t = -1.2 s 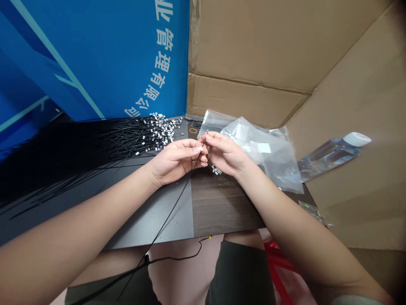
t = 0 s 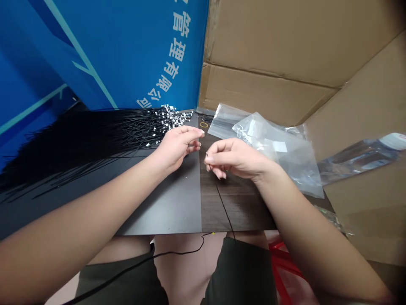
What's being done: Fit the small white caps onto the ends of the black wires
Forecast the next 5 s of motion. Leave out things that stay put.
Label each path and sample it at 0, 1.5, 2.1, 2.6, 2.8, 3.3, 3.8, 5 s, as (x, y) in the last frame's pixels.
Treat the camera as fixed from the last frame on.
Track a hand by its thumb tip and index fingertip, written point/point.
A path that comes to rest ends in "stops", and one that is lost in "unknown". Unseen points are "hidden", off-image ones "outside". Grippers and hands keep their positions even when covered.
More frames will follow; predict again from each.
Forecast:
thin black wire: (226, 212) (211, 214) (211, 210) (233, 207) (234, 205) (235, 202) stops
small white cap: (203, 133) (207, 141) (203, 138) (206, 141) (206, 142) (206, 142) (206, 140) (206, 138)
left hand: (206, 134)/(201, 135) (208, 143)/(203, 145) (205, 138)/(201, 140) (207, 141)/(203, 143) (208, 143)/(203, 145) (208, 143)/(203, 145) (206, 144)/(205, 145) (203, 142)/(205, 144)
right hand: (208, 160)/(214, 166) (209, 142)/(209, 144) (209, 140)/(212, 143) (204, 149)/(205, 152) (204, 149)/(204, 153) (204, 149)/(207, 153) (204, 146)/(205, 150) (205, 143)/(205, 146)

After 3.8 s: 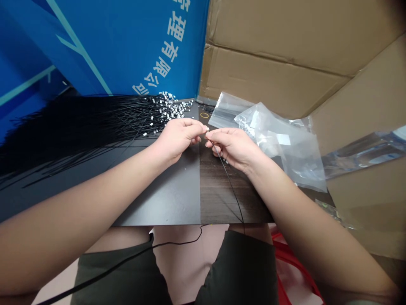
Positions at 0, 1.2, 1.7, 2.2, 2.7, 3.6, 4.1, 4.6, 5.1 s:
thin black wire: (235, 195) (233, 194) (225, 194) (204, 199) (204, 199) (203, 203) (194, 205) (188, 203) (189, 202)
right hand: (205, 136)/(206, 140) (206, 132)/(206, 136) (209, 132)/(206, 131) (213, 127)/(211, 130) (212, 129)/(209, 131) stops

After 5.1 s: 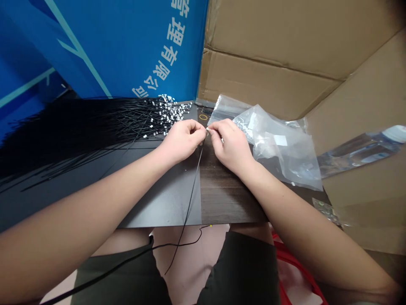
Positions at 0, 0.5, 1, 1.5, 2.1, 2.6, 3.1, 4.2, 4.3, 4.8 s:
thin black wire: (190, 203) (189, 205) (188, 203) (188, 202) (187, 204) (187, 204) (184, 203) (166, 200) stops

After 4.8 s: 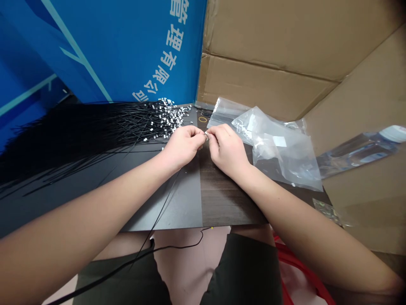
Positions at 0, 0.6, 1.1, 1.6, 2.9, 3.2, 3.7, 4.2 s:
thin black wire: (166, 202) (178, 201) (178, 202) (178, 201) hidden hidden hidden hidden
left hand: (206, 139)/(203, 143) (207, 138)/(204, 145) (205, 139)/(203, 143) (206, 138)/(203, 144) (170, 120)/(178, 113) (208, 150)/(211, 154) (204, 146)/(212, 151) (202, 146)/(211, 150)
right hand: (211, 136)/(206, 138) (212, 135)/(207, 136) (212, 135)/(207, 137) (211, 135)/(206, 137) (215, 106)/(215, 108) (204, 113)/(206, 113) (208, 105)/(206, 105) (214, 90)/(211, 91)

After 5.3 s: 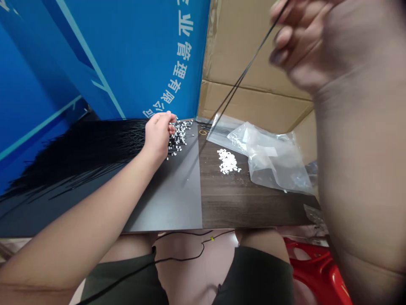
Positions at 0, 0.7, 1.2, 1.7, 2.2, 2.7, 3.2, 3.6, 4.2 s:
thin black wire: hidden (192, 207) (222, 178) (229, 175) (230, 173) (222, 187) (224, 203) stops
thin black wire: hidden (196, 206) (177, 208) (177, 204) stops
small white cap: hidden hidden hidden hidden hidden (214, 140) (203, 139) stops
left hand: (172, 114)/(174, 121) (201, 148)/(199, 151) (199, 153)/(194, 154) (225, 163)/(221, 164) (224, 169)/(223, 169) (218, 142)/(212, 141) (207, 143)/(199, 136) (205, 143)/(199, 137) (205, 140)/(200, 144)

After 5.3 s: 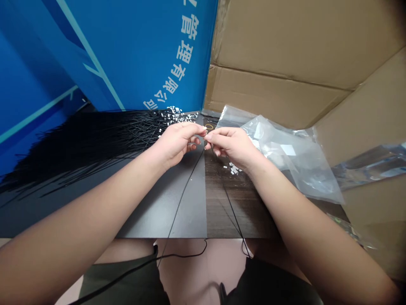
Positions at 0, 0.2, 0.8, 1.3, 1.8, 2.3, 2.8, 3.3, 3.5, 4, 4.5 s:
thin black wire: (231, 203) (237, 205) (251, 206) (245, 205) (237, 204) (224, 206) (217, 208) (212, 211) (206, 209) (205, 214) (205, 216)
left hand: (207, 131)/(204, 133) (205, 134)/(202, 135) (205, 136)/(204, 135) (205, 133)/(205, 134) (204, 133)/(204, 133) (205, 134)/(202, 134) (207, 137)/(204, 138) (211, 139)/(208, 142) (209, 139)/(209, 142) (208, 139)/(207, 144) (206, 138)/(204, 144)
right hand: (204, 137)/(207, 143) (204, 139)/(207, 144) (205, 140)/(209, 145) (206, 137)/(210, 141) (205, 136)/(209, 140) (209, 133)/(205, 132) (209, 135)/(205, 138) (213, 130)/(210, 134) stops

